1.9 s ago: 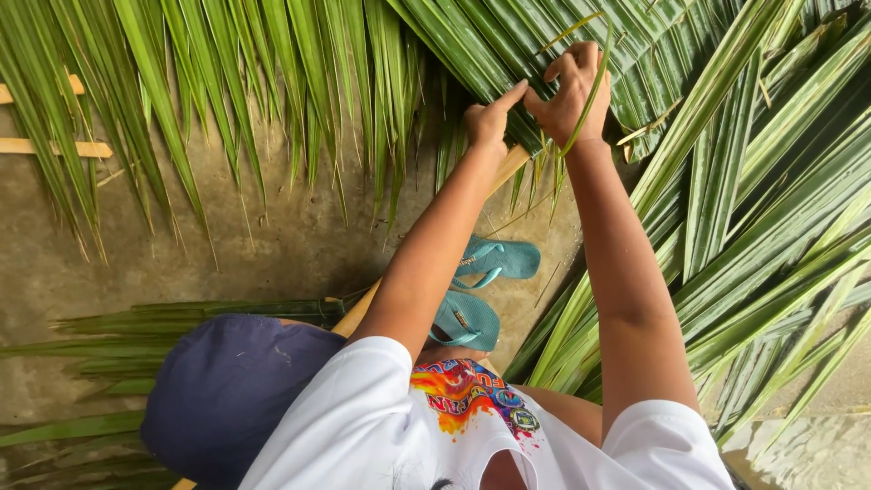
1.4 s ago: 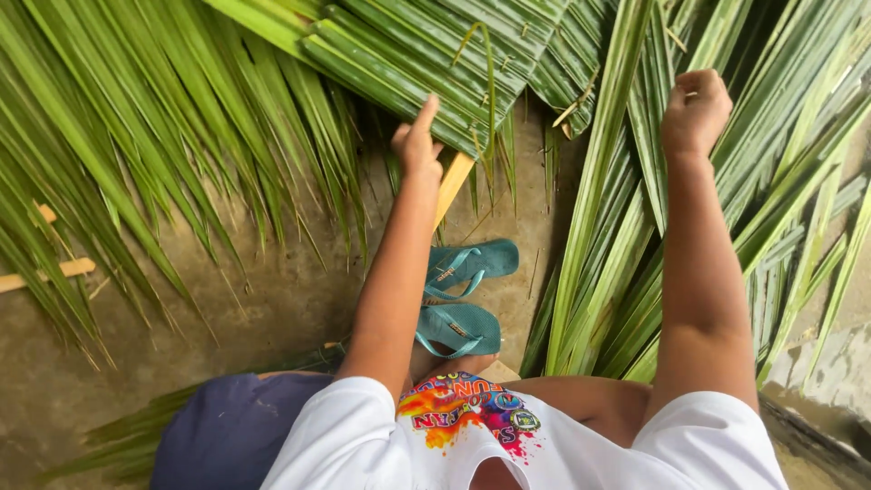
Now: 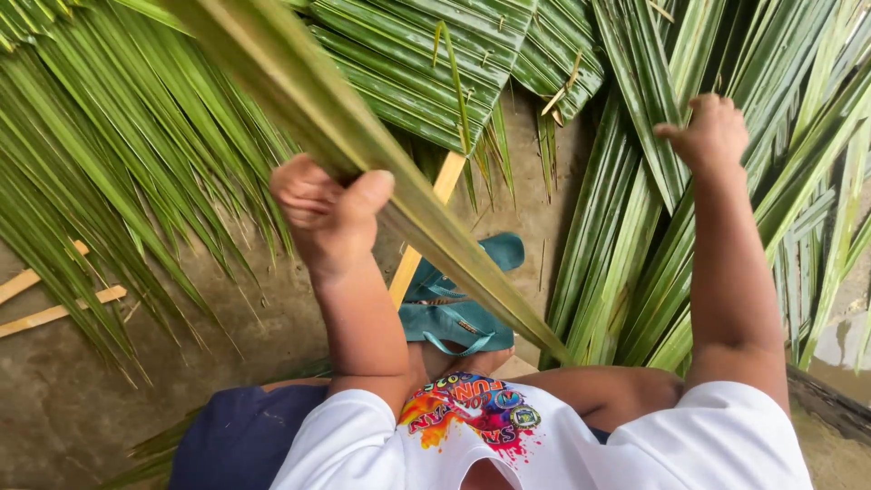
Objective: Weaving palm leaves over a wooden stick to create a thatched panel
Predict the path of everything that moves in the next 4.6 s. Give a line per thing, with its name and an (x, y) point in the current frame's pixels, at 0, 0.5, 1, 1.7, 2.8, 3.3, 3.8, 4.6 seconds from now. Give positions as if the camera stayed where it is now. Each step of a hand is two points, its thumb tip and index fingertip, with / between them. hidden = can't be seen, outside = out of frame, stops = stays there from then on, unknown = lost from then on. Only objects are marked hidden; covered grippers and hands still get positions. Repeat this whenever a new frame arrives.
thatched palm panel on wooden stick: (422, 68) (422, 68) (422, 68) (422, 68) (422, 68) (422, 68) (407, 98) (407, 90)
yellowish palm leaf: (347, 143) (355, 154) (353, 150) (364, 158) (418, 182) (414, 181) (414, 176) (417, 175)
green palm leaf: (694, 88) (679, 95) (332, 173) (399, 160) (444, 173) (426, 164) (430, 161) (432, 159)
left hand: (375, 184)/(365, 159) (309, 112)/(304, 106) (341, 130)/(335, 150) (361, 127)/(361, 139) (361, 145)/(357, 163) (375, 145)/(374, 149) (415, 144)/(403, 154) (420, 144)/(406, 176)
right hand: (657, 130)/(693, 107) (690, 25)/(720, 10) (357, 189)/(355, 181) (387, 141)/(395, 143) (480, 200)/(481, 192) (443, 178)/(459, 182) (446, 176)/(459, 171) (449, 174)/(462, 169)

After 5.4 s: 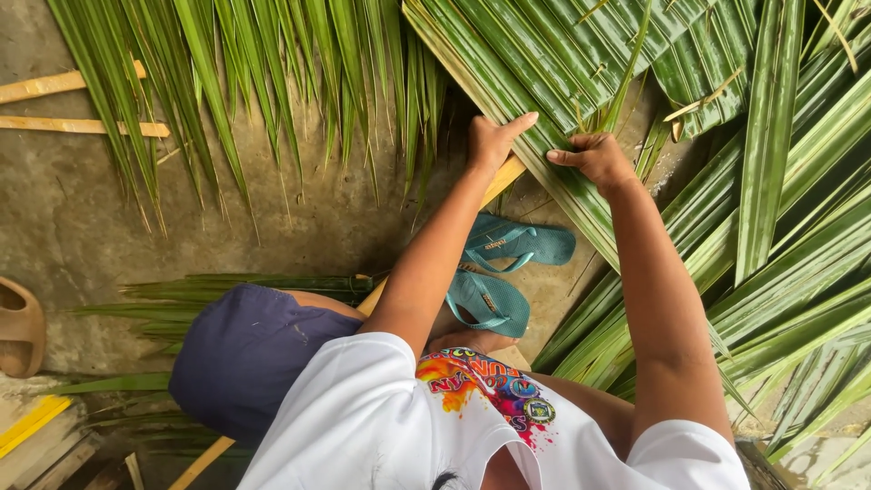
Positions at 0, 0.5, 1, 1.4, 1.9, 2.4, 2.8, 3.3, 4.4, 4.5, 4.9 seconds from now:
thatched palm panel on wooden stick: (572, 54) (598, 60) (600, 58) (590, 52) (586, 53) (562, 55) (562, 48) (536, 43) stops
yellowish palm leaf: (521, 152) (526, 149) (494, 105) (471, 90) (461, 75) stops
green palm leaf: (542, 139) (560, 148) (550, 141) (504, 99) (488, 75) (491, 77) (489, 76) (483, 68) stops
thin green stitching strip: (636, 54) (636, 54) (636, 54) (636, 54) (636, 54) (636, 54) (636, 54) (640, 50) (630, 16) stops
left hand: (535, 117)/(504, 145) (539, 118)/(518, 140) (539, 122)/(520, 135) (546, 117)/(506, 136) (525, 119)/(506, 140) (548, 117)/(527, 135) (561, 114)/(532, 134) (535, 115)/(506, 139) (522, 118)/(503, 129) (520, 123)/(505, 129) (513, 126)/(501, 130)
right hand: (549, 159)/(564, 159) (558, 182)/(573, 154) (553, 164)/(573, 155) (546, 135)/(555, 145) (544, 133)/(543, 134) (544, 130)/(545, 126) (542, 125)/(547, 130) (617, 46)/(626, 14) (546, 123)/(547, 121) stops

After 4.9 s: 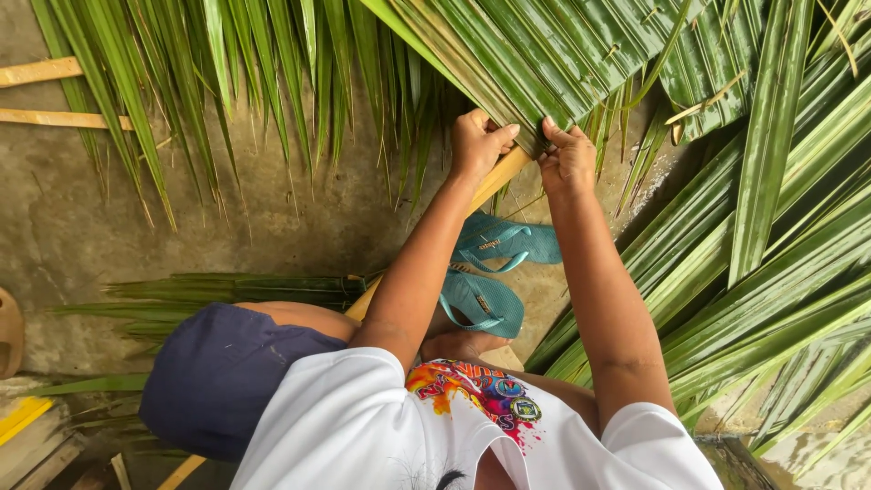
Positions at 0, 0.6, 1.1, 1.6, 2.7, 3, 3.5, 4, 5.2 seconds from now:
thatched palm panel on wooden stick: (544, 54) (555, 49) (559, 43) (554, 44) (561, 53) (562, 47) (533, 47) (544, 38) (547, 41)
yellowish palm leaf: (463, 71) (466, 66) (462, 59) (460, 65) (479, 76) (473, 68) (449, 61) (451, 53) (448, 52)
green palm leaf: (487, 68) (489, 61) (490, 56) (487, 56) (502, 66) (497, 61) (477, 54) (480, 46) (476, 46)
thin green stitching strip: (667, 48) (667, 48) (667, 48) (667, 48) (667, 48) (667, 48) (667, 48) (667, 48) (645, 23)
left hand: (517, 127)/(504, 129) (513, 119)/(502, 111) (555, 101)/(523, 119) (488, 77)/(473, 81) (472, 45)/(473, 63) (522, 78)/(518, 103) (546, 97)/(514, 110) (548, 96)/(521, 121) (557, 92)/(531, 101)
right hand: (553, 122)/(559, 120) (552, 122)/(558, 120) (551, 119)/(558, 119) (550, 116)/(560, 128) (545, 119)/(553, 118) (547, 120)/(554, 118) (609, 81)/(587, 108) (555, 93)/(564, 104) (608, 96)/(599, 127)

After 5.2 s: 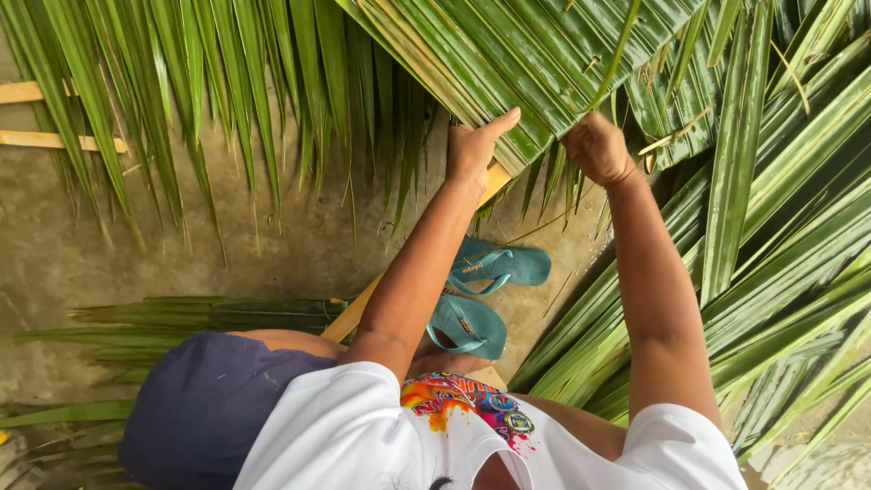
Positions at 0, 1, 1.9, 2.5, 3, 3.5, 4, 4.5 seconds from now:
thatched palm panel on wooden stick: (524, 61) (531, 52) (540, 42) (513, 68) (528, 64) stops
yellowish palm leaf: (429, 71) (427, 67) (437, 71) (428, 75) (439, 80) stops
thin green stitching strip: (619, 48) (610, 31) (667, 40) (674, 134) (670, 127) (660, 147) (613, 158) (572, 170)
left hand: (535, 109)/(510, 117) (513, 115)/(508, 111) (519, 118)/(512, 122) stops
right hand: (582, 113)/(574, 142) (552, 117)/(586, 74) (733, 103)/(717, 90) outside (573, 109)/(579, 106) (569, 108)/(571, 108) (568, 111)/(567, 111) (559, 118)/(554, 115)

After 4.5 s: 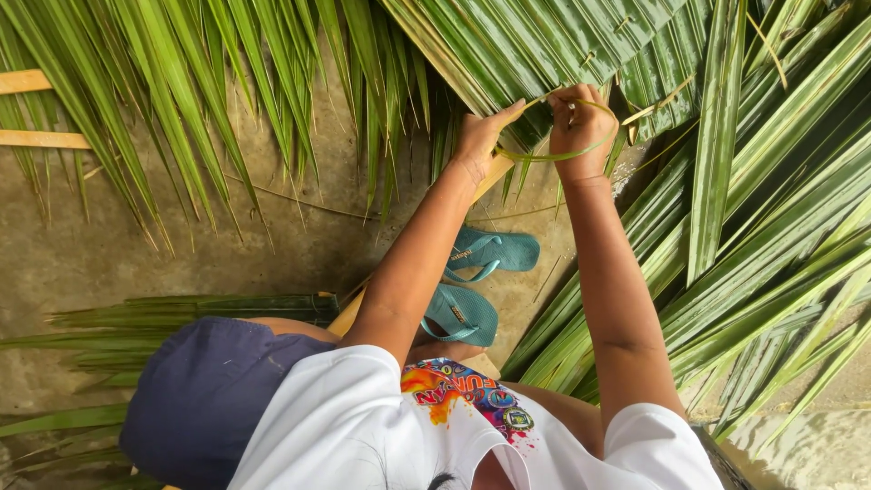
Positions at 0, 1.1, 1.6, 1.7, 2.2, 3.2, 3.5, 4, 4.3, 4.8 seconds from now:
thatched palm panel on wooden stick: (531, 54) (507, 38) (507, 32) (505, 32) (506, 37) (513, 38) (514, 37) (522, 36) (518, 37) (492, 54)
yellowish palm leaf: (446, 65) (433, 41) (428, 36) (422, 35) (423, 37) (431, 40) (433, 43) (435, 42) (431, 41) (429, 59)
green palm leaf: (470, 61) (460, 38) (455, 33) (449, 31) (451, 36) (459, 37) (458, 39) (460, 36) (457, 36) (453, 53)
thin green stitching strip: (578, 150) (557, 50) (526, 31) (529, 40) (533, 50) (535, 79) (542, 90) (469, 213) (447, 246) (531, 121)
left hand: (519, 107)/(521, 111) (504, 76)/(498, 82) (505, 77)/(495, 73) (503, 81)/(496, 78) (504, 83)/(497, 86) (525, 75)/(484, 89) (520, 83)/(485, 103) (520, 86)/(478, 102) (508, 85)/(492, 119) (502, 98)/(494, 118)
right hand: (560, 103)/(556, 100) (530, 86)/(531, 89) (543, 84)/(538, 97) (542, 74)/(538, 93) (532, 76)/(535, 94) (558, 106)/(554, 121) (518, 104)/(522, 106) (398, 353)/(408, 341) (332, 408)/(337, 415) (581, 36)/(595, 4)

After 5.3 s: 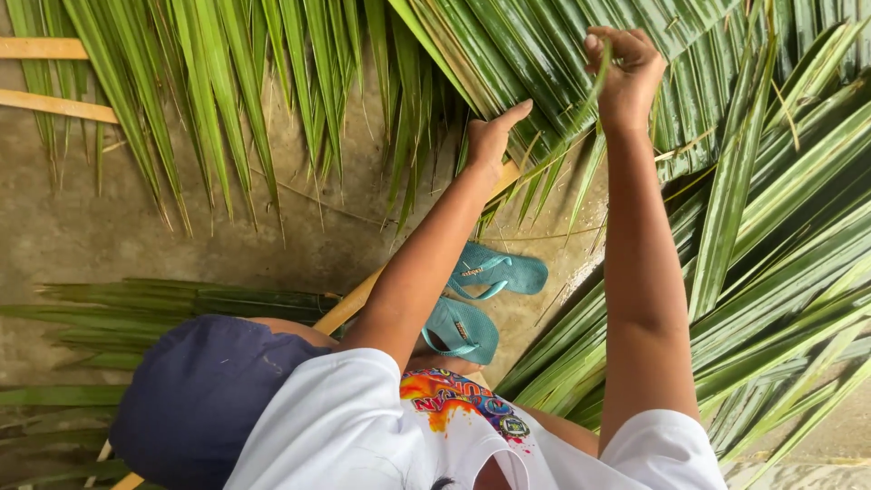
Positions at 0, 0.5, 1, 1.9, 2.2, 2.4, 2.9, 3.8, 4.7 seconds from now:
thatched palm panel on wooden stick: (544, 61) (530, 57) (536, 37) (565, 75) (579, 82) (581, 83) (589, 90) stops
yellowish palm leaf: (460, 65) (455, 69) (450, 59) (470, 71) (488, 76) (491, 74) (502, 94) stops
green palm leaf: (483, 61) (478, 65) (474, 55) (494, 67) (510, 68) (511, 65) (521, 81) stops
thin green stitching strip: (596, 82) (558, 87) (550, 132) (541, 110) stops
dark green palm leaf: (731, 170) (731, 170) (731, 170) (731, 170) (731, 170) (731, 170) (731, 170) (826, 166) hidden
left hand: (527, 105)/(521, 122) (527, 108)/(522, 120) (521, 105)/(516, 115) (541, 119)/(531, 132) (542, 127)/(532, 135) (538, 126)/(532, 130) (474, 163)/(448, 168) (625, 384)/(618, 373) (499, 291)/(493, 279)
right hand: (593, 33)/(587, 31) (569, 38)/(570, 39) (539, 62)/(537, 63) (626, 107)/(626, 89) (710, 225)/(706, 214) (768, 263)/(781, 250) (773, 239)/(787, 236) (812, 224)/(808, 212) (797, 224)/(833, 222)

